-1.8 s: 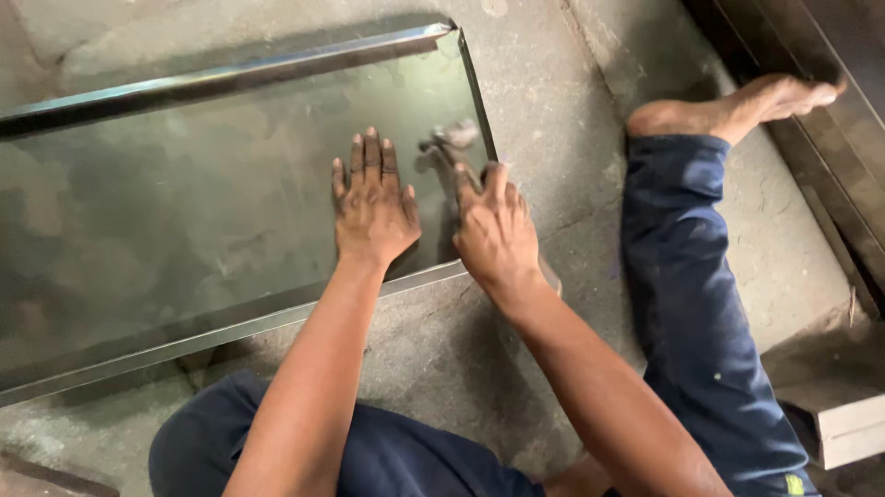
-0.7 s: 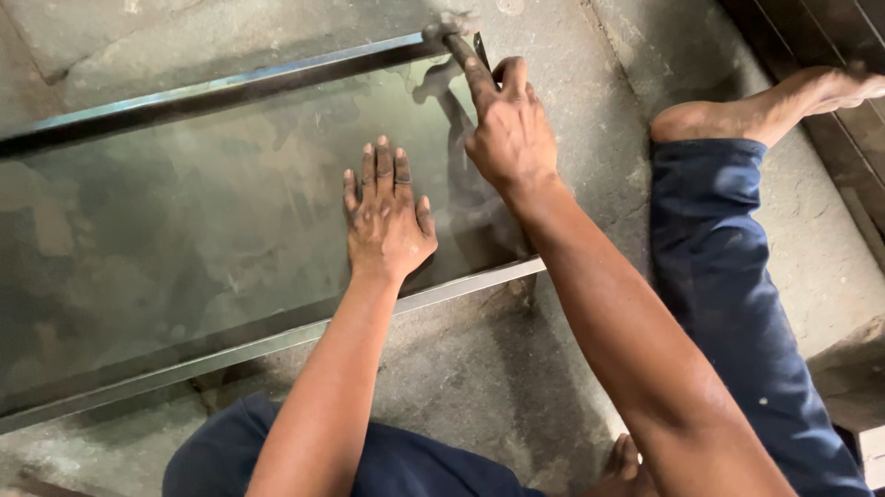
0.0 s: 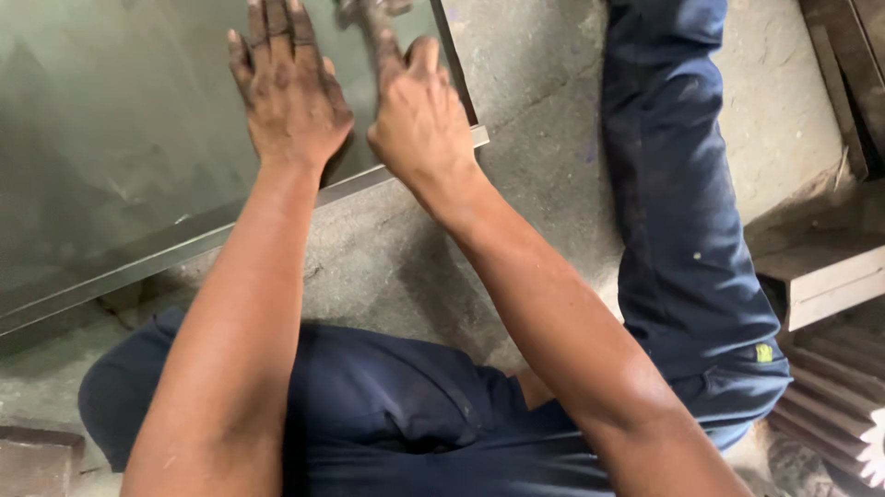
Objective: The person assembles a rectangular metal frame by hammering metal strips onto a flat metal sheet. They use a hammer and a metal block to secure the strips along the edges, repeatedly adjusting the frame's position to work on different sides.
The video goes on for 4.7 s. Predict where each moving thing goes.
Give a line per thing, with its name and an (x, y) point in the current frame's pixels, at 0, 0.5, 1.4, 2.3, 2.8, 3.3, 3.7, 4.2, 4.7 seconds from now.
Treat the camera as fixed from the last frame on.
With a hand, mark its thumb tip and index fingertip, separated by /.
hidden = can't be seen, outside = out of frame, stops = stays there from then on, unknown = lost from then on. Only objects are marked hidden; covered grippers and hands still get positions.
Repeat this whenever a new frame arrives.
rectangular sheet metal tray: (159, 124) (159, 124) (159, 124) (159, 124) (159, 124) (159, 124) (159, 124) outside outside
ball-peen hammer with wooden handle: (383, 41) (420, 148) (449, 148) (467, 142) (454, 189) (546, 199) (550, 244) (545, 238) (570, 221)
left hand: (326, 74)/(290, 8) (316, 66)/(291, 9) (300, 66)/outside (294, 59)/outside (315, 55)/outside (353, 107)/(329, 32) (352, 109)/(328, 32) (391, 166)/(355, 103) (449, 236)/(406, 221)
right hand: (404, 106)/(400, 20) (451, 222)/(424, 110) (465, 225)/(448, 128) (482, 207)/(470, 139) (462, 210)/(461, 138) (564, 181)/(540, 150) (568, 236)/(554, 193) (560, 217)/(551, 179) (589, 201)/(579, 167)

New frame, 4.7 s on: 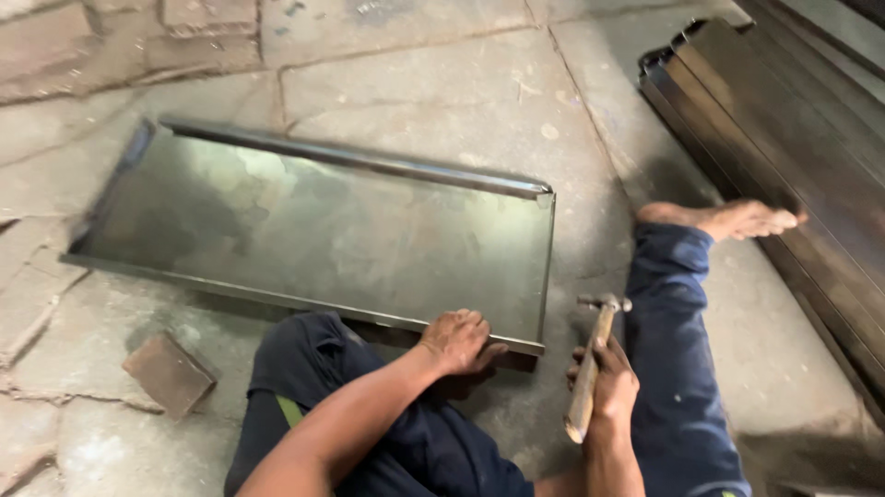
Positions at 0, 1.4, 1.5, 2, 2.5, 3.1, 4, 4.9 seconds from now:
rectangular sheet metal tray: (325, 235) (358, 161) (365, 172) (370, 198) (370, 198) (373, 143) (406, 151) (371, 188)
ball-peen hammer with wooden handle: (592, 362) (579, 342) (576, 339) (572, 319) (557, 340) (563, 322) (565, 310) (553, 444)
rusty metal block: (169, 373) (169, 373) (169, 373) (183, 327) (180, 349) (482, 286) (511, 286) (400, 340)
left hand: (505, 345)/(479, 333) (404, 326)/(400, 321) (408, 322)/(405, 314) (208, 312)/(135, 340) (178, 344)/(191, 311) (457, 299)/(450, 280) (485, 298)/(473, 274) (377, 371)/(356, 325)
right hand: (603, 344)/(599, 328) (582, 319)/(579, 315) (576, 316)/(575, 306) (569, 306)/(566, 293) (556, 322)/(562, 306) (568, 303)/(571, 291) (571, 296)/(569, 283) (561, 429)/(539, 381)

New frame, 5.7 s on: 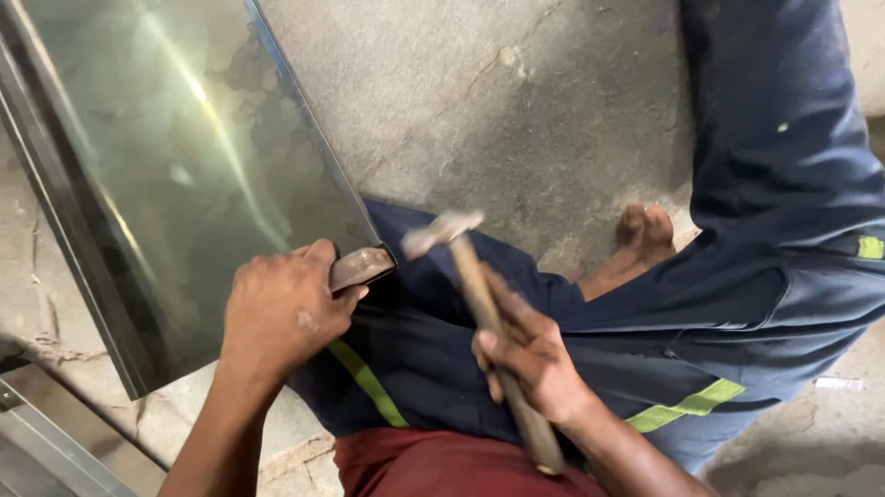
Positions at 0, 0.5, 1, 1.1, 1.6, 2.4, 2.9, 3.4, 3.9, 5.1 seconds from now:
rectangular sheet metal tray: (159, 138) (118, 161) (120, 153) (130, 152) (168, 195) (178, 200) (183, 187) (172, 188) (166, 178) (143, 174)
ball-peen hammer with wooden handle: (491, 331) (485, 329) (469, 334) (488, 309) (495, 308) (485, 335) (477, 317) (479, 317) (493, 330) (460, 358)
rusty metal block: (354, 268) (355, 272) (354, 274) (368, 257) (359, 262) (368, 255) (370, 250) (361, 267) (362, 263) (350, 297)
left hand: (364, 282)/(323, 267) (365, 286)/(326, 267) (369, 293)/(328, 273) (366, 296)/(329, 276) (363, 301)/(322, 277) (359, 293)/(325, 266) (363, 297)/(326, 275) (360, 306)/(321, 281) (361, 304)/(322, 283) (361, 320)/(317, 298)
right hand: (476, 325)/(484, 259) (471, 317)/(490, 249) (461, 326)/(476, 255) (460, 326)/(474, 256) (471, 317)/(479, 249) (461, 350)/(479, 276) (456, 334)/(476, 265) (450, 335)/(462, 268) (467, 339)/(475, 274) (454, 359)/(470, 281)

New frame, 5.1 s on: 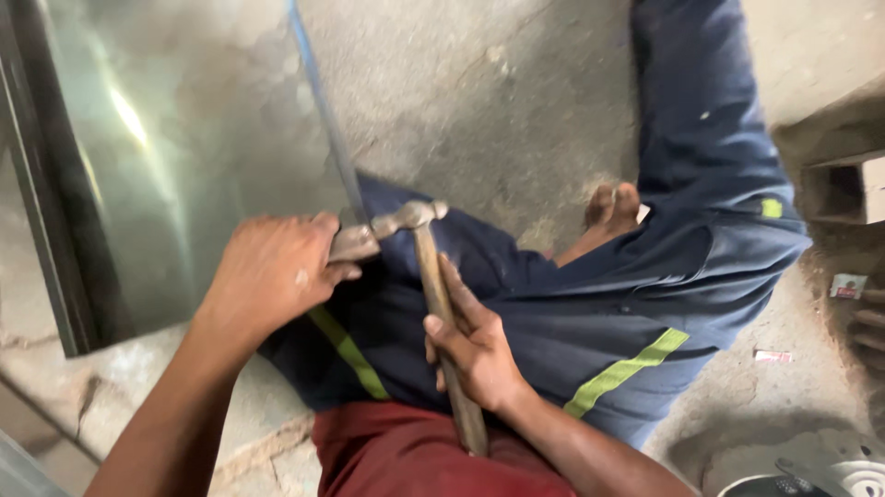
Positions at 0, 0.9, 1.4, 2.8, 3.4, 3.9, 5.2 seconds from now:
rectangular sheet metal tray: (180, 117) (181, 122) (164, 117) (134, 38) (102, 45) (168, 175) (345, 24)
ball-peen hammer with wooden handle: (442, 318) (466, 331) (477, 320) (558, 264) (552, 264) (543, 276) (627, 179)
rusty metal block: (351, 244) (346, 251) (339, 246) (568, 85) (527, 103) (527, 103) (569, 58)
left hand: (357, 272)/(319, 247) (356, 272)/(316, 246) (347, 275)/(306, 250) (612, 61)/(571, 48) (287, 47)/outside (282, 284)/(272, 276) (587, 125)/(528, 17)
right hand: (439, 315)/(456, 252) (454, 324)/(470, 265) (457, 325)/(480, 262) (562, 245)/(552, 237) (550, 246)/(542, 241) (540, 252)/(530, 245) (635, 154)/(621, 138)

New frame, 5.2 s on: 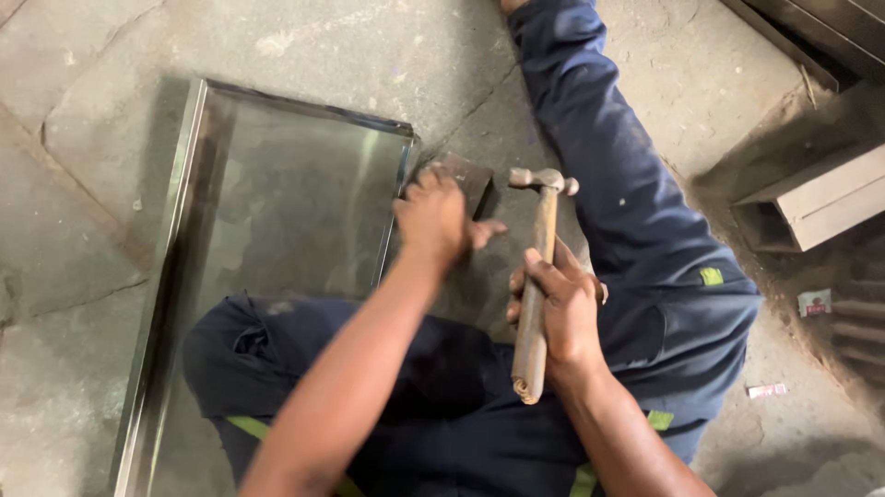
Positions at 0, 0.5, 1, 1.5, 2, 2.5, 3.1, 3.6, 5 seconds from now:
rectangular sheet metal tray: (256, 262) (256, 262) (310, 233) (326, 231) (337, 238) (346, 228) (327, 244) (329, 243) (235, 203)
ball-peen hammer with wooden handle: (538, 276) (537, 281) (520, 293) (467, 257) (437, 241) (460, 219) (414, 229) (416, 225) (421, 232)
rusty metal block: (463, 186) (414, 192) (368, 135) (394, 127) (402, 130) (404, 124) (398, 138) stops
left hand: (500, 229)/(424, 160) (412, 213)/(415, 199) (356, 150)/(351, 127) (378, 145)/(385, 115) (387, 138)/(382, 116) (386, 142)/(380, 128) (381, 151)/(381, 134) (378, 148)/(386, 134) (388, 156)/(395, 137)
right hand: (532, 257)/(526, 239) (531, 262)/(530, 251) (585, 286)/(509, 256) (461, 238)/(462, 230) (439, 222)/(437, 209) (438, 220)/(433, 211) (413, 222)/(417, 217) (416, 219)/(437, 202) (418, 220)/(448, 198)

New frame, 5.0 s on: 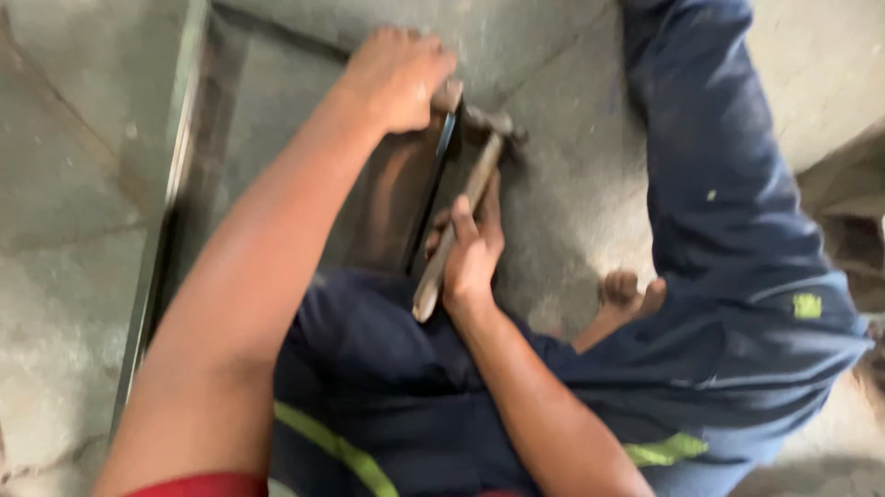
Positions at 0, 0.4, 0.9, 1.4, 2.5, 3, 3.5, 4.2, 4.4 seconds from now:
rectangular sheet metal tray: (235, 166) (337, 207) (237, 153) (222, 142) (200, 320) (178, 274) (134, 234) (171, 224) (171, 224)
ball-peen hammer with wooden handle: (462, 214) (463, 209) (452, 202) (448, 216) (604, 239) (569, 235) (503, 200) (466, 161) (492, 174)
rusty metal block: (442, 94) (407, 74) (427, 95) (424, 81) (550, 201) (550, 201) (550, 201) (550, 201) hidden
left hand: (424, 109)/(435, 85) (400, 92)/(412, 57) (403, 103)/(417, 77) (402, 95)/(418, 64) (426, 157)/(380, 166) (442, 113)/(421, 116) (382, 170)/(330, 62) (392, 173)/(340, 57) (395, 177)/(339, 57)
right hand: (461, 203)/(496, 172) (462, 203)/(494, 171) (452, 189)/(485, 160) (442, 211)/(479, 174) (610, 231)/(638, 162) (574, 222)/(602, 160) (484, 202)/(504, 141) (449, 166)/(474, 98) (470, 182)/(487, 120)

